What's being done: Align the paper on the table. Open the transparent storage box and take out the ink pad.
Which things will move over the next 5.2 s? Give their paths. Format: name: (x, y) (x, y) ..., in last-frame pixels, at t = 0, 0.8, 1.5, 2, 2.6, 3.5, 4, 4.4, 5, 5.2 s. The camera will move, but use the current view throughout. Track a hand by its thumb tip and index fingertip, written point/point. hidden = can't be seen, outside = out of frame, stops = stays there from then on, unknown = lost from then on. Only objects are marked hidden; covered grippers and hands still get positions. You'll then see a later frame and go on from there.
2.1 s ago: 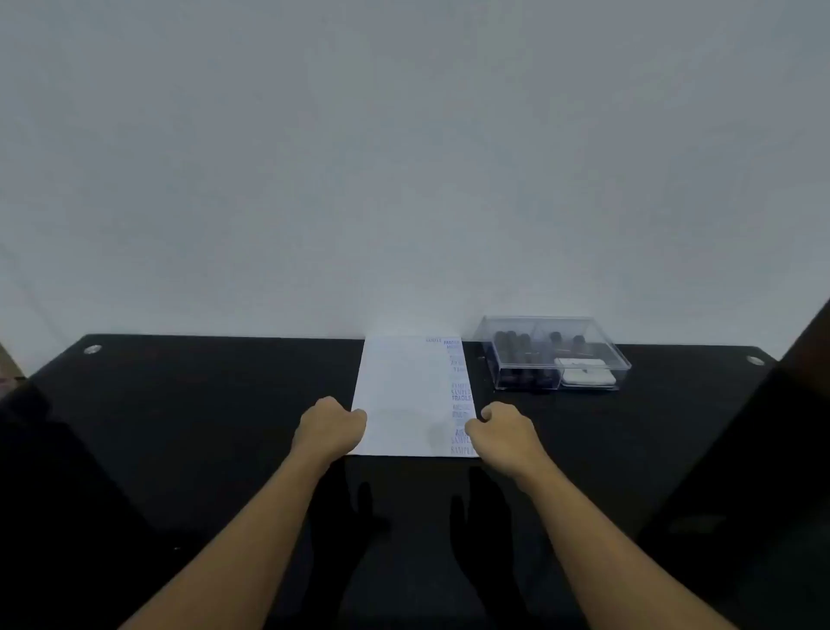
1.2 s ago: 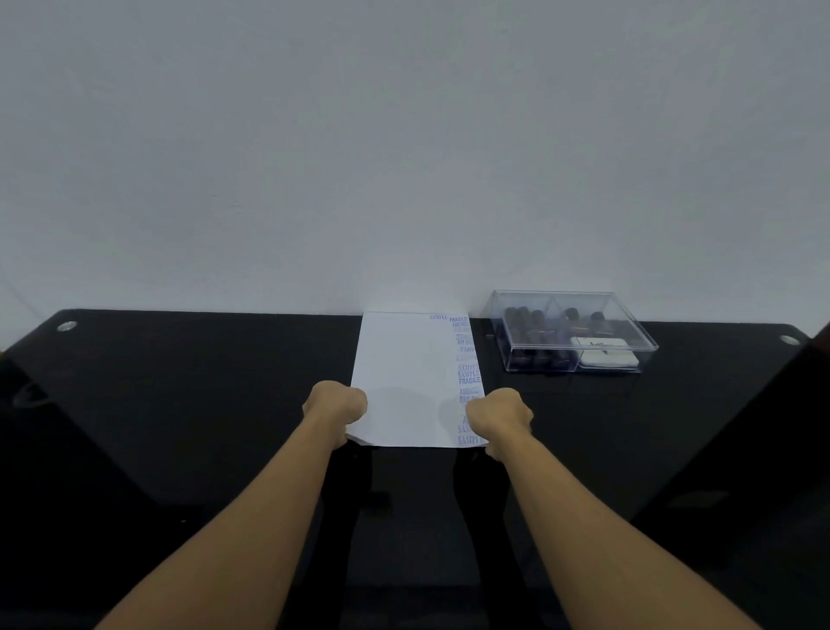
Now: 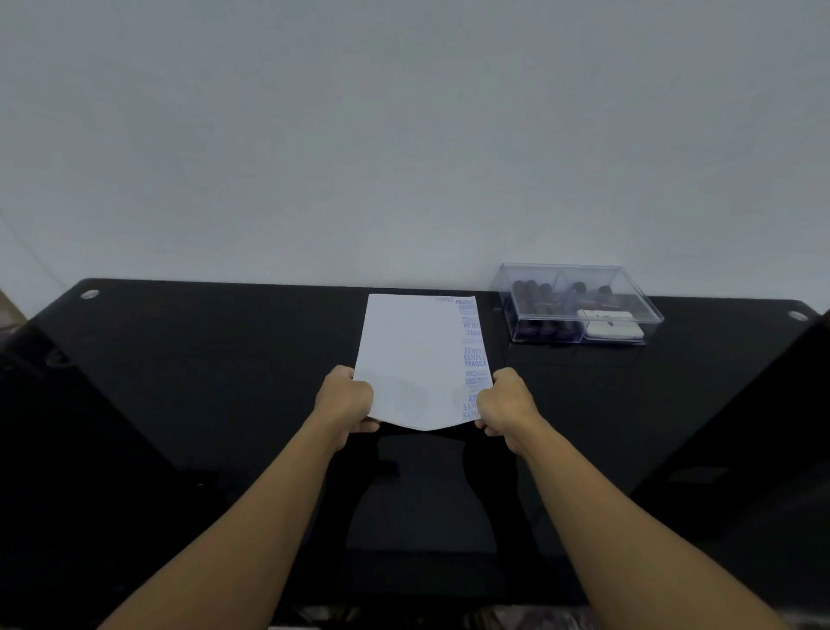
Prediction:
white paper sheet with stamp marks: (423, 360) (436, 455) stops
transparent storage box: (575, 310) (575, 310) (575, 310) (575, 310) (575, 310) (599, 349) (628, 435) (650, 486) (666, 503) (669, 498)
clear plastic box lid: (577, 292) (577, 292) (577, 292) (577, 292) (577, 292) (599, 331) (630, 415) (656, 466) (678, 486) (679, 485)
left hand: (362, 393)/(371, 381) (331, 513)/(354, 506) (336, 520)/(340, 511) (409, 428)/(403, 407) (524, 297)/(519, 293) (548, 345)/(540, 348) (567, 430)/(551, 438) (583, 486)/(568, 498) (609, 504)/(590, 512) (614, 504)/(587, 501)
right hand: (492, 402)/(480, 393) (519, 515)/(511, 503) (514, 521)/(516, 510) (532, 463)/(525, 463) (612, 307)/(612, 300) (666, 341)/(665, 346) (712, 424)/(716, 419) (747, 481)/(754, 474) (777, 503)/(779, 495) (780, 505)/(783, 495)

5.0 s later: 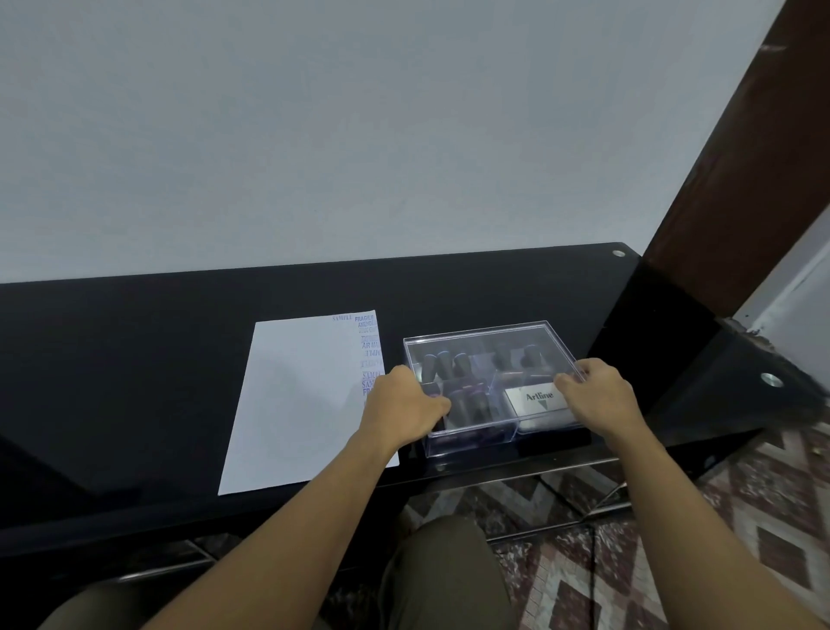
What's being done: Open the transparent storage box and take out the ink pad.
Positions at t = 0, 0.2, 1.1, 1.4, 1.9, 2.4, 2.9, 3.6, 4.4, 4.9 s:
clear plastic box lid: (495, 375) (497, 375) (488, 322) (416, 272) (264, 342) (162, 357) (153, 357) (153, 364) stops
left hand: (443, 395)/(425, 402) (446, 395)/(427, 396) (414, 324)/(427, 319) (314, 259)/(332, 279) (152, 357)/(163, 351) (58, 357)/(65, 361) (58, 350)/(69, 354) (71, 358)/(82, 371) (130, 325)/(135, 324) (332, 330)/(336, 329)
right hand: (562, 375)/(569, 371) (564, 375)/(571, 371) (570, 304)/(561, 325) (523, 258)/(501, 267) (352, 344)/(356, 330) (250, 356)/(249, 350) (241, 364)/(233, 364) (224, 361)/(226, 356) (247, 356)/(248, 364) (417, 350)/(416, 341)

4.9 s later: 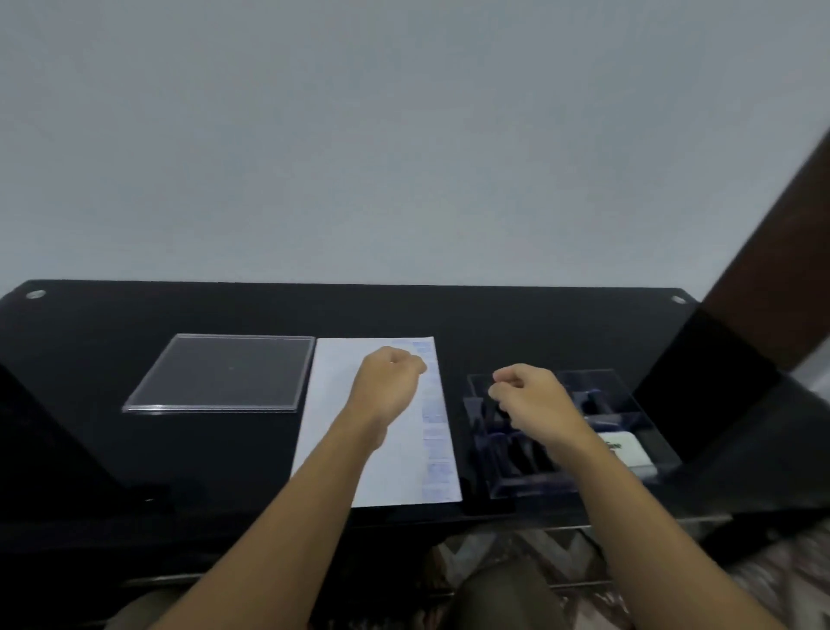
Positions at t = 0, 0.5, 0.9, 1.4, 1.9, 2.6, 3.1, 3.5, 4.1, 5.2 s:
Artline ink pad: (624, 453) (624, 453) (624, 453) (624, 453) (607, 455) (614, 446) (615, 404) (470, 372) (298, 410) (256, 433)
left hand: (415, 359)/(418, 358) (604, 429)/(601, 432) (593, 451)/(588, 455) (596, 453)/(582, 447) (597, 453)/(582, 446) (608, 449)/(579, 438) (637, 434)/(600, 387) (469, 400)/(446, 344) (284, 433)/(271, 380) (235, 449)/(236, 407)
right hand: (495, 386)/(490, 377) (638, 414)/(648, 435) (617, 415)/(618, 424) (607, 426)/(612, 431) (608, 425)/(615, 426) (633, 404)/(645, 407) (642, 361)/(640, 364) (505, 343)/(495, 339) (305, 428)/(322, 377) (267, 454)/(275, 416)

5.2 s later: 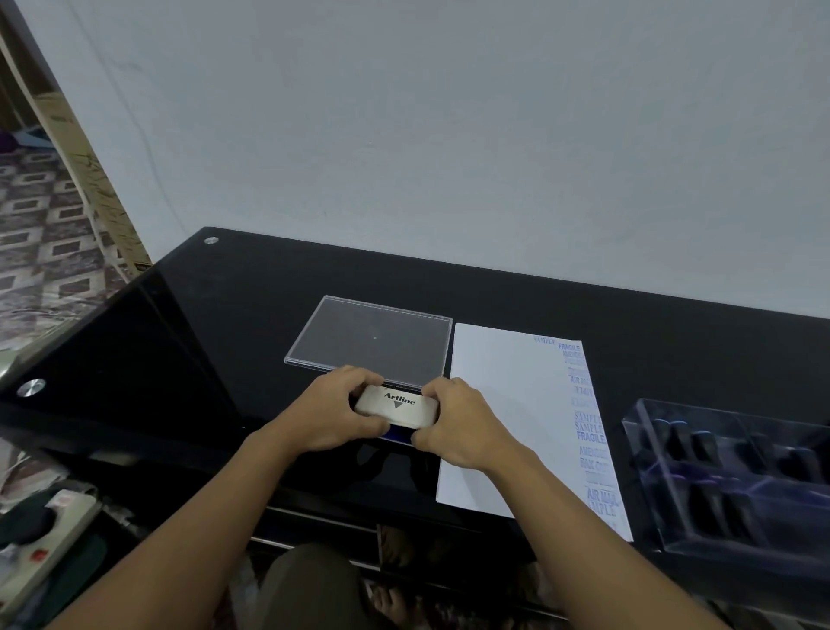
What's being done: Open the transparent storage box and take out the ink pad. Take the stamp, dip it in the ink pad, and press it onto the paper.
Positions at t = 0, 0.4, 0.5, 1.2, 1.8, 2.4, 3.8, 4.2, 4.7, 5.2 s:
black rubber stamp with purple top: hidden hidden hidden hidden hidden hidden hidden hidden (731, 450) (555, 413)
left hand: (385, 424)/(385, 381) (375, 365)/(377, 367) (371, 361)/(375, 363) (366, 369)/(371, 383) (368, 362)/(372, 365) (484, 340)/(486, 343) (713, 512)/(694, 447) (711, 508)/(694, 446) (663, 441)/(646, 399) (473, 383)/(466, 376)
right hand: (415, 435)/(421, 398) (433, 373)/(435, 389) (439, 375)/(445, 392) (437, 396)/(438, 407) (442, 395)/(440, 404) (547, 385)/(540, 390) (751, 505)/(756, 495) (744, 504)/(775, 506) (726, 432)/(753, 434) (557, 397)/(570, 411)

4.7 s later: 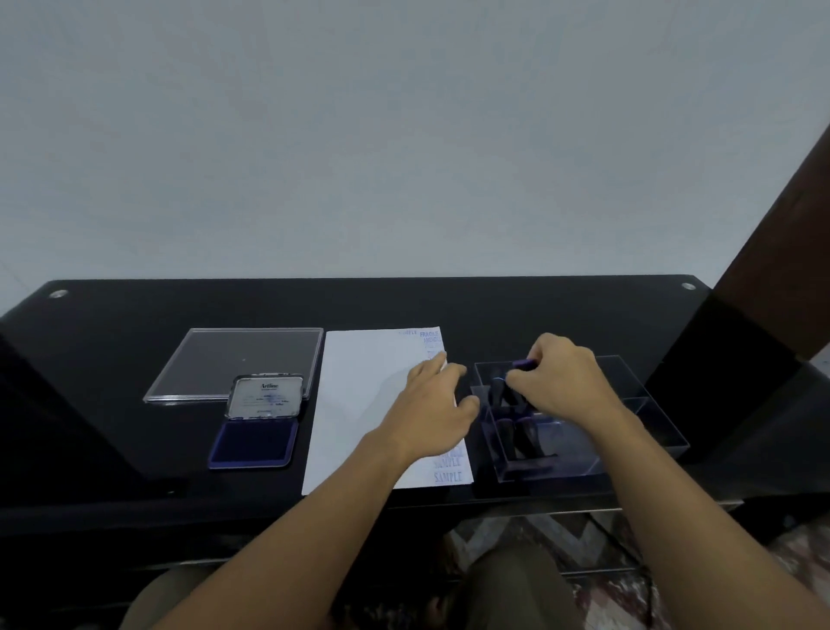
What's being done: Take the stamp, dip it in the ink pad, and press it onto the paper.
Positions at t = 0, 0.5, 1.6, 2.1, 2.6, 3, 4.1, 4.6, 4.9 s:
black rubber stamp with purple top: (517, 386) (384, 388) (218, 426) (222, 426) (225, 424) (226, 424) (410, 331) stops
left hand: (472, 391)/(464, 361) (315, 378)/(314, 374) (192, 436)/(178, 406) (190, 437)/(177, 407) (191, 436)/(178, 406) (193, 437)/(179, 409) (346, 344)/(346, 334) (373, 332)/(371, 318) (374, 338)/(373, 327)
right hand: (512, 372)/(530, 369) (382, 374)/(397, 384) (212, 421)/(226, 416) (214, 422)/(227, 417) (214, 423)/(227, 416) (215, 422)/(228, 415) (408, 314)/(411, 325) (400, 311)/(406, 316) (398, 316)/(406, 320)

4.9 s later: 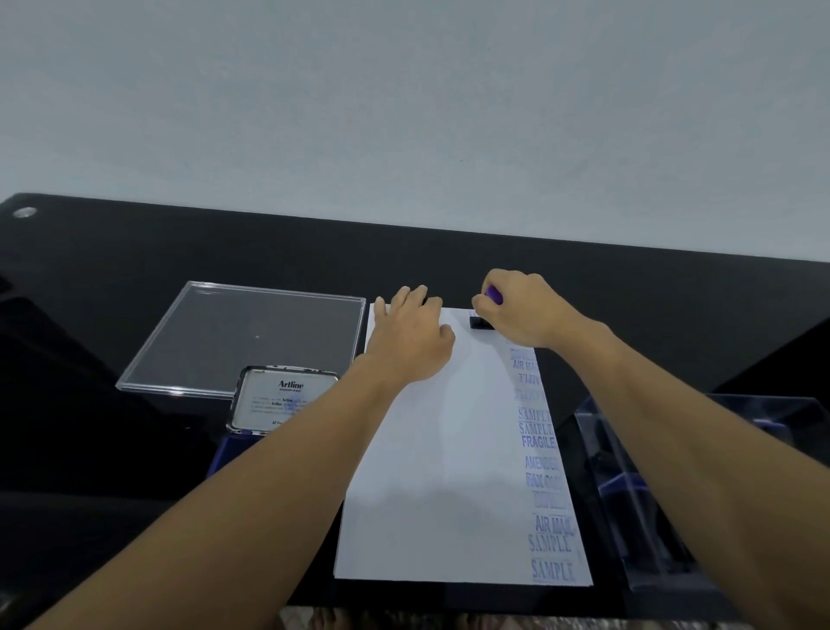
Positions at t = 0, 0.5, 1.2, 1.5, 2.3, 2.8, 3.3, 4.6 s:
black rubber stamp with purple top: (488, 312) (483, 313) (482, 313) (481, 313) (505, 282) (508, 286) (493, 296) (219, 459)
left hand: (439, 323)/(434, 304) (438, 323)/(435, 299) (441, 324)/(436, 296) (441, 324)/(436, 295) (439, 323)/(436, 295) (437, 301)/(432, 287) (409, 306)/(404, 281) (179, 454)/(170, 403)
right hand: (477, 296)/(485, 301) (477, 296)/(490, 306) (477, 297)/(488, 305) (476, 299)/(485, 305) (501, 263)/(506, 279) (503, 266)/(509, 280) (487, 273)/(495, 285) (189, 452)/(220, 443)

